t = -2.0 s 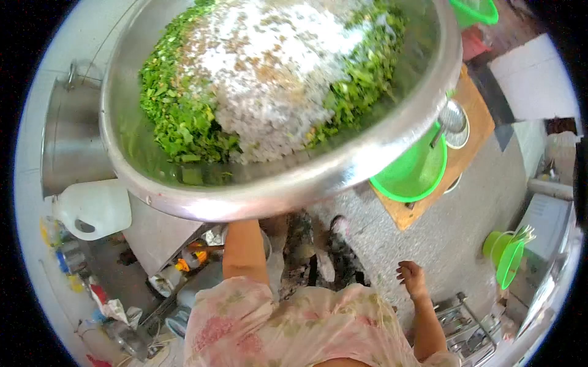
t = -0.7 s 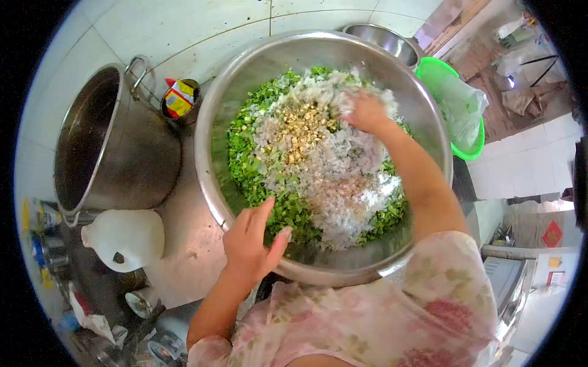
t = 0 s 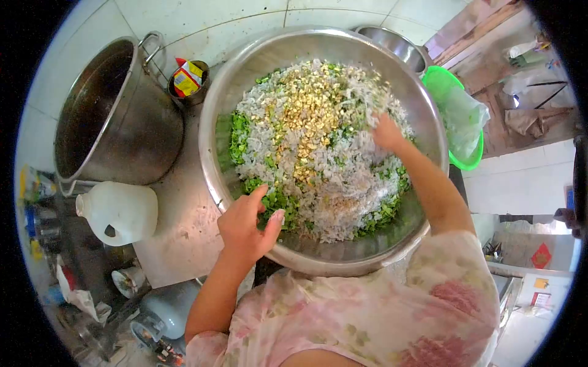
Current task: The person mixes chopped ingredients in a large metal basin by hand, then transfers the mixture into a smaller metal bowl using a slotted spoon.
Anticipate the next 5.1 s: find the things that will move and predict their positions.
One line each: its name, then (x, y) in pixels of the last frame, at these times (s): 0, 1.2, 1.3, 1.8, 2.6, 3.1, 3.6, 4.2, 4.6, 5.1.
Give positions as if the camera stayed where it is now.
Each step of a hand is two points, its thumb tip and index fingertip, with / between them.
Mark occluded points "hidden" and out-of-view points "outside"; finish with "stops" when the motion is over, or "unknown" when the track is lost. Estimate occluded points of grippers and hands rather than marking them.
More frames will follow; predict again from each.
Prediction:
chopped vegetable and noodle mixture: (320, 151) (318, 156) (317, 155) (307, 152) (311, 150) stops
left hand: (277, 214)/(265, 190) (274, 210)/(269, 195) (277, 211)/(273, 196) (353, 252)/(368, 232) (240, 161)/(242, 141) (239, 161)/(240, 142) (239, 163)/(241, 145) (237, 160)/(240, 142) (237, 159)/(241, 146) (238, 159)/(242, 149)
right hand: (360, 136)/(362, 117) (360, 125)/(357, 134) (342, 120)/(340, 128) (314, 166)/(322, 150) (323, 118)/(321, 92) (366, 164)/(355, 180) (278, 183)/(276, 143) (327, 205)/(322, 176) (315, 97)/(314, 67) (266, 94)/(266, 79)

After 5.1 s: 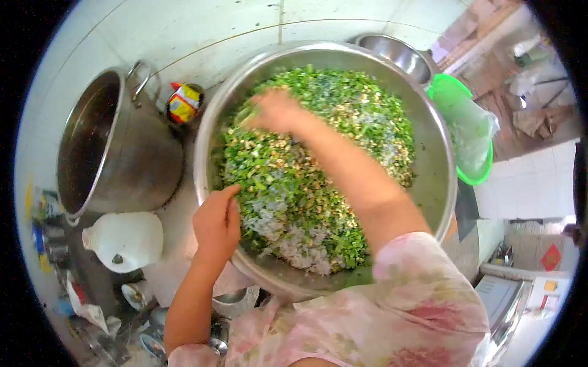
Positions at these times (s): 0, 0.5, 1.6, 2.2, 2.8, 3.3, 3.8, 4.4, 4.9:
chopped vegetable and noodle mixture: (317, 170) (319, 165) (306, 174) (311, 181) (313, 174) (319, 175) (319, 179) (318, 177) (319, 162)
left hand: (232, 200)/(236, 190) (235, 201)/(238, 192) (237, 202)/(238, 197) (236, 203)/(237, 197) stops
right hand: (260, 123)/(261, 105) (394, 126)/(396, 110) (303, 122)/(311, 114) (307, 143)/(303, 142) (342, 163)/(336, 142) (309, 215)/(321, 209) (342, 259)/(344, 244) (349, 189)/(341, 177) (264, 148)/(269, 151)

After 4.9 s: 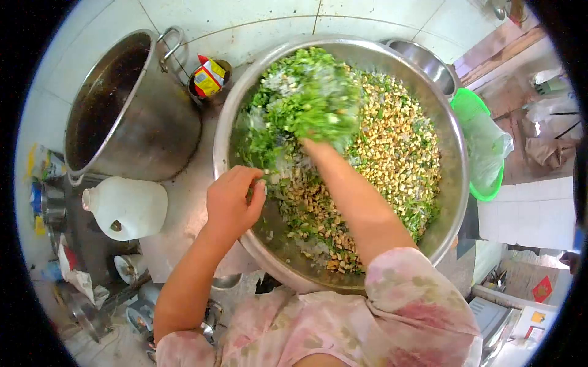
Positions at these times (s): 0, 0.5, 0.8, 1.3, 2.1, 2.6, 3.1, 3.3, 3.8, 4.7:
chopped vegetable and noodle mixture: (340, 154) (345, 157) (338, 169) (347, 174) (343, 166) (344, 169) (330, 163) (342, 164) (327, 164) (331, 162)
right hand: (288, 132)/(291, 137) (331, 112)/(335, 113) (339, 135)/(335, 132) (281, 189)/(279, 179) (360, 130)/(360, 102) (371, 145)/(375, 147) (344, 125)/(344, 105) (406, 146)/(415, 132) (306, 214)/(308, 177) (361, 175)/(337, 187)

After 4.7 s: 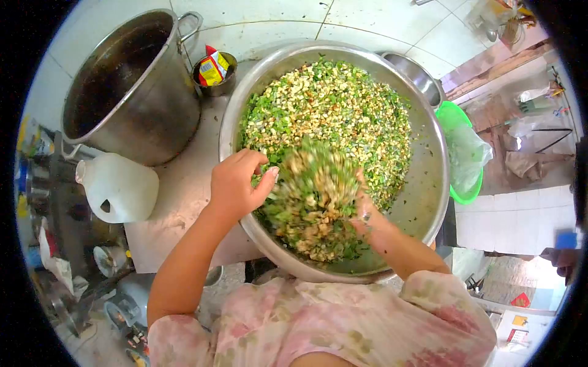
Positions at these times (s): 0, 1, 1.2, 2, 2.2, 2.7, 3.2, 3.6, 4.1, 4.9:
chopped vegetable and noodle mixture: (326, 156) (324, 155) (326, 155) (331, 152) (332, 150) (340, 150) (335, 158) (333, 164) (340, 171) (331, 162)
right hand: (354, 169)/(329, 181) (297, 201)/(296, 189) (331, 154)/(332, 145) (357, 136)/(356, 135) (353, 120)/(353, 121) (386, 114)/(372, 109) (329, 155)/(321, 146) (256, 138)/(259, 134) (356, 235)/(350, 196) (395, 135)/(392, 142)

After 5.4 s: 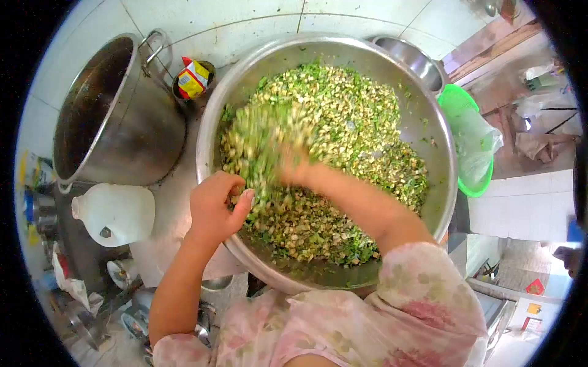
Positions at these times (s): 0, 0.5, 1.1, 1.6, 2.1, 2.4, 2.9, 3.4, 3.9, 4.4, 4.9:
chopped vegetable and noodle mixture: (322, 163) (318, 160) (313, 162) (318, 164) (311, 159) (317, 156) (320, 157) (324, 152) (327, 153) (336, 148) (358, 152)
left hand: (248, 191)/(239, 185) (247, 193)/(237, 189) (247, 191)/(239, 186) (245, 193)/(236, 191) (245, 191)/(237, 188) (245, 192)/(239, 187) (248, 191)/(240, 186) (248, 190)/(241, 186) (249, 195)/(240, 188) (245, 193)/(240, 188) (372, 196)/(392, 133)
right hand: (278, 182)/(266, 161) (384, 166)/(388, 166) (286, 152)/(294, 137) (361, 198)/(358, 203) (267, 219)/(254, 186) (361, 161)/(358, 144) (308, 179)/(302, 164) (293, 234)/(297, 224) (327, 231)/(320, 212) (299, 151)/(304, 136) (343, 180)/(337, 173)

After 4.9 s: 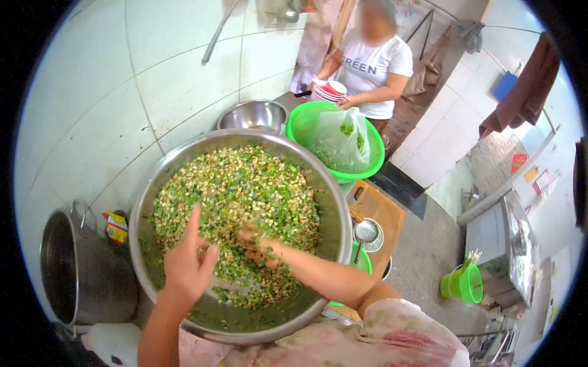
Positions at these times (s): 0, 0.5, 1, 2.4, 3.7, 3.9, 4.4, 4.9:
chopped vegetable and noodle mixture: (239, 220) (244, 220) (224, 234) (230, 258) (237, 236) (235, 232) (232, 247) (223, 248)
left hand: (213, 251)/(194, 211) (298, 190)/(307, 144) (178, 294)/(171, 282) (179, 295)/(174, 290) (176, 287)/(176, 291) (178, 285)/(176, 288) (177, 283)/(175, 282) (177, 289)/(174, 288)
right hand: (240, 246)/(239, 243) (234, 247)/(232, 246) (211, 235)/(202, 230) (221, 232)/(211, 212) (220, 177)/(228, 184) (204, 236)/(210, 228) (218, 168)/(219, 176) (210, 207)/(219, 212)

